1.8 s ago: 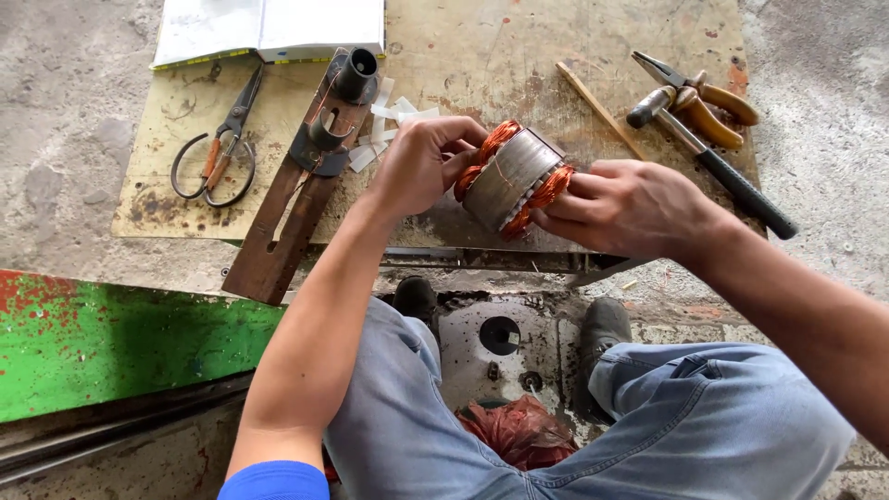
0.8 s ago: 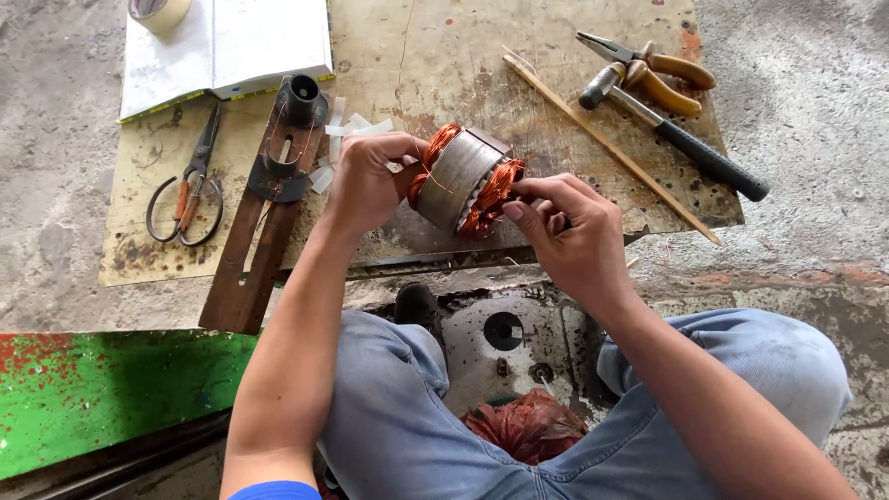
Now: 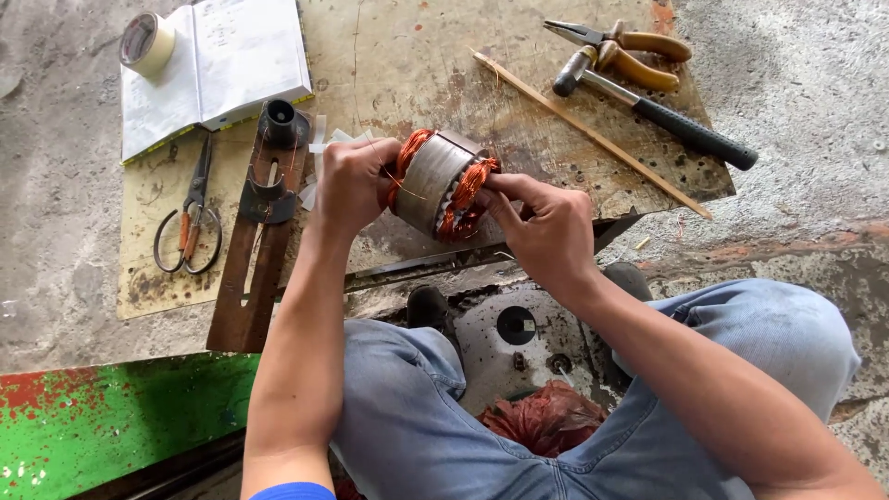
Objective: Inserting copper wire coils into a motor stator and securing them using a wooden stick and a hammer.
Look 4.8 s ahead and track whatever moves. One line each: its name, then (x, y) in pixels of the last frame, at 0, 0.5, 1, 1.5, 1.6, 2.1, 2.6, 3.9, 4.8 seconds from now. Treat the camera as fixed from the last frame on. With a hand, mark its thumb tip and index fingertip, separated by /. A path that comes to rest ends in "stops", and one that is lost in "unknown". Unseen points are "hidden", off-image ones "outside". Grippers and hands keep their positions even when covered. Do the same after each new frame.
left hand: (413, 168)/(403, 174) (426, 164)/(423, 156) (425, 215)/(412, 216) (430, 181)/(420, 204) (403, 168)/(417, 181) (419, 163)/(426, 150) (433, 169)/(433, 145) (424, 171)/(430, 164) (413, 190)/(432, 157)
right hand: (482, 190)/(480, 181) (482, 202)/(504, 177) (533, 164)/(537, 149) (522, 210)/(523, 198) (516, 212)/(514, 197) (493, 210)/(492, 199) (483, 202)/(488, 188) (474, 196)/(475, 185) (471, 208)/(471, 206)

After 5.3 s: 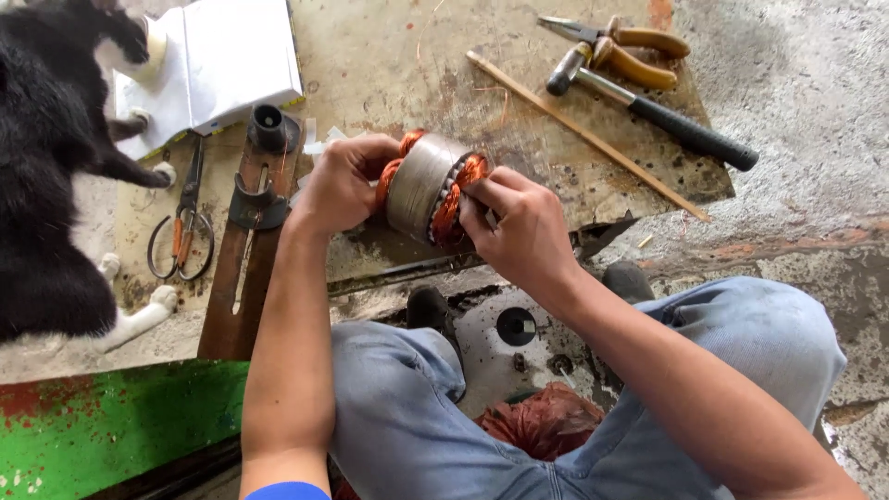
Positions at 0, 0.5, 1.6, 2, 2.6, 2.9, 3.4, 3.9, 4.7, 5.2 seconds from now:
long thin wooden stick: (588, 136) (588, 136) (588, 136) (588, 136) (588, 136) (588, 136) (588, 136) (588, 136) (626, 86) (690, 293)
left hand: (416, 187)/(422, 161) (413, 186)/(420, 158) (416, 192)/(422, 172) (410, 186)/(421, 175) (422, 186)/(425, 176) (424, 188)/(424, 175) (422, 189)/(426, 170) (422, 188)/(427, 155) (409, 190)/(439, 158) (400, 195)/(435, 142)
right hand: (459, 201)/(461, 204) (459, 201)/(464, 196) (490, 207)/(485, 203) (483, 218)/(465, 228) (482, 221)/(470, 230) (483, 221)/(476, 227) (478, 220)/(462, 223) (494, 223)/(487, 198) (597, 92)/(606, 104) (584, 267)/(575, 242)

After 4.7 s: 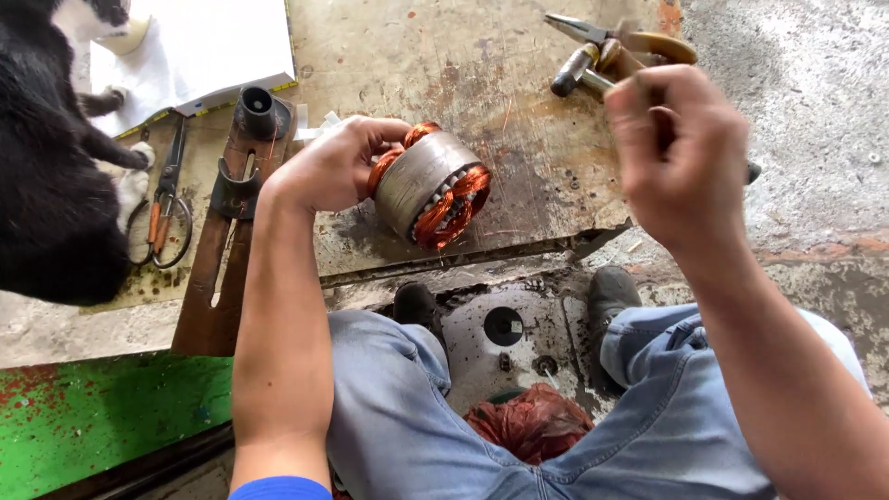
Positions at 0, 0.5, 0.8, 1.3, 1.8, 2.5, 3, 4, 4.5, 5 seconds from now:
long thin wooden stick: (642, 92) (699, 314) (666, 318) (641, 322) (618, 344) (690, 344) (618, 344) (639, 334) (663, 312) (640, 324)
left hand: (406, 186)/(439, 154) (396, 190)/(435, 137) (417, 179)/(434, 161) (423, 181)/(423, 167) (433, 183)/(425, 165) (423, 130)/(432, 137) (422, 169)/(436, 147) (412, 136)/(426, 138) (415, 187)/(444, 145) (426, 173)/(446, 147)
right hand: (611, 96)/(618, 109) (589, 279)/(581, 252) (558, 260)/(541, 234) (542, 263)/(523, 240) (533, 277)/(508, 252) (589, 279)/(563, 255) (528, 288)/(516, 255) (539, 270)/(530, 249) (547, 248)/(538, 222) (542, 263)/(530, 237)

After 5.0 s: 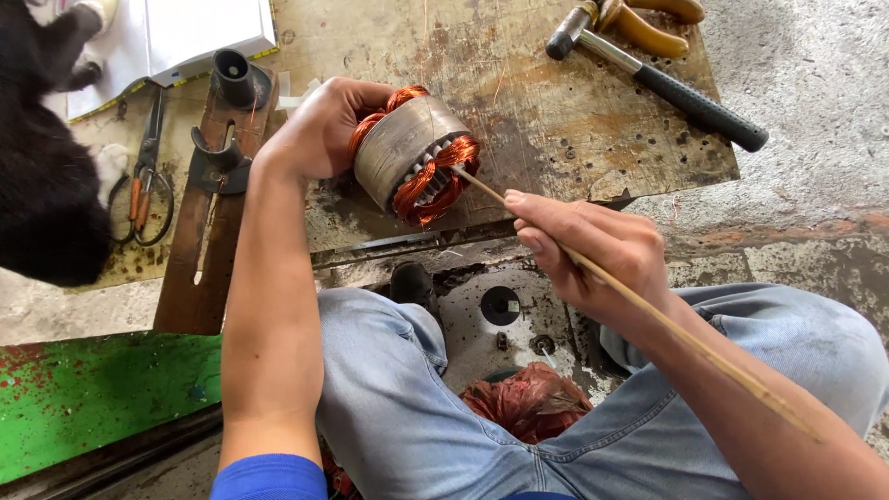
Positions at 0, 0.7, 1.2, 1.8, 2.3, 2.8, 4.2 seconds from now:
long thin wooden stick: (628, 296) (566, 319) (583, 332) (585, 318) (560, 329) (721, 258) (594, 93)
left hand: (409, 143)/(430, 115) (404, 150)/(428, 117) (408, 135)/(420, 105) (412, 135)/(420, 100) (412, 138)/(415, 101) (408, 142)/(416, 107) unknown
right hand: (527, 234)/(515, 206) (498, 256)/(486, 231) (523, 275)/(508, 249) (505, 252)/(492, 222) (501, 275)/(489, 243) (747, 244)/(680, 283) (614, 176)/(607, 134)

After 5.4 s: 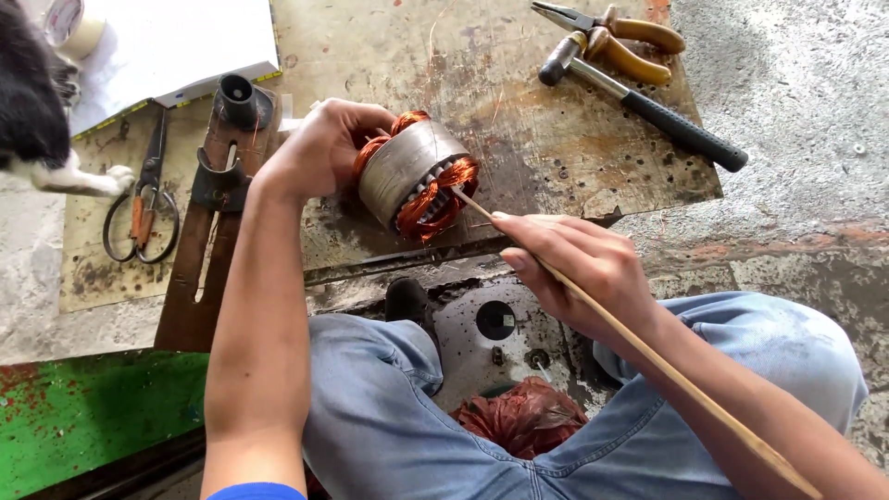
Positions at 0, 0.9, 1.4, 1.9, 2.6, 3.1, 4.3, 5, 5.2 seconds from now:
long thin wooden stick: (625, 333) (552, 334) (531, 337) (558, 334) (556, 336) (567, 350) (563, 338) (581, 347) (564, 266)
right hand: (510, 251)/(494, 224) (471, 253)/(462, 226) (468, 272)/(461, 243) (478, 255)/(463, 229) (475, 261)/(461, 236) (482, 275)/(466, 248) (482, 265)/(472, 238) (514, 278)/(498, 257) (686, 188)/(640, 208)

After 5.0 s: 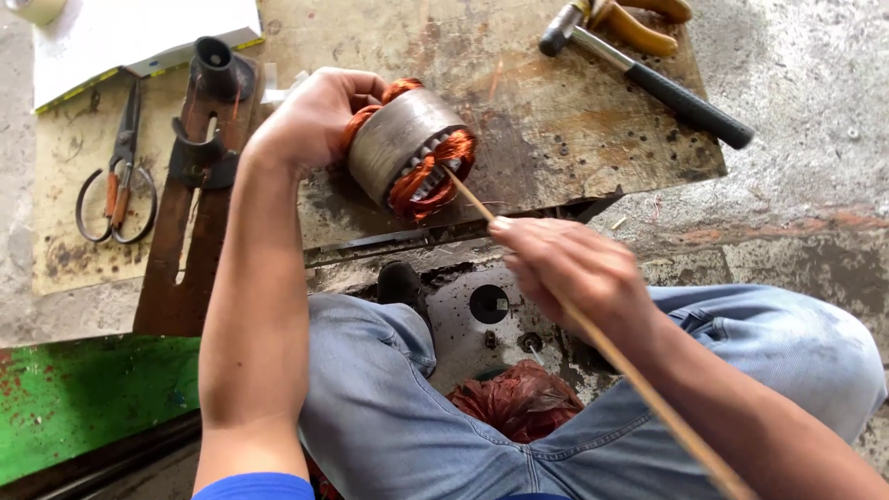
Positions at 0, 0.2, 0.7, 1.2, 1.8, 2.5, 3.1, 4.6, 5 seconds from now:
long thin wooden stick: (590, 331) (579, 245) (557, 79) stops
left hand: (401, 140)/(406, 121) (401, 135)/(400, 123) (394, 135)/(398, 128) (396, 143)/(400, 130) (397, 142)/(400, 132) (400, 140)/(402, 130) (399, 140)/(403, 128) (402, 151)/(422, 138) (385, 133)/(399, 123)
right hand: (520, 258)/(503, 236) (711, 160)/(655, 183) (486, 177)/(473, 185) (473, 188)/(435, 186) (468, 185)/(444, 179) (468, 188)/(445, 174) (463, 202)/(454, 173) (458, 208)/(440, 188) (468, 193)/(434, 189)

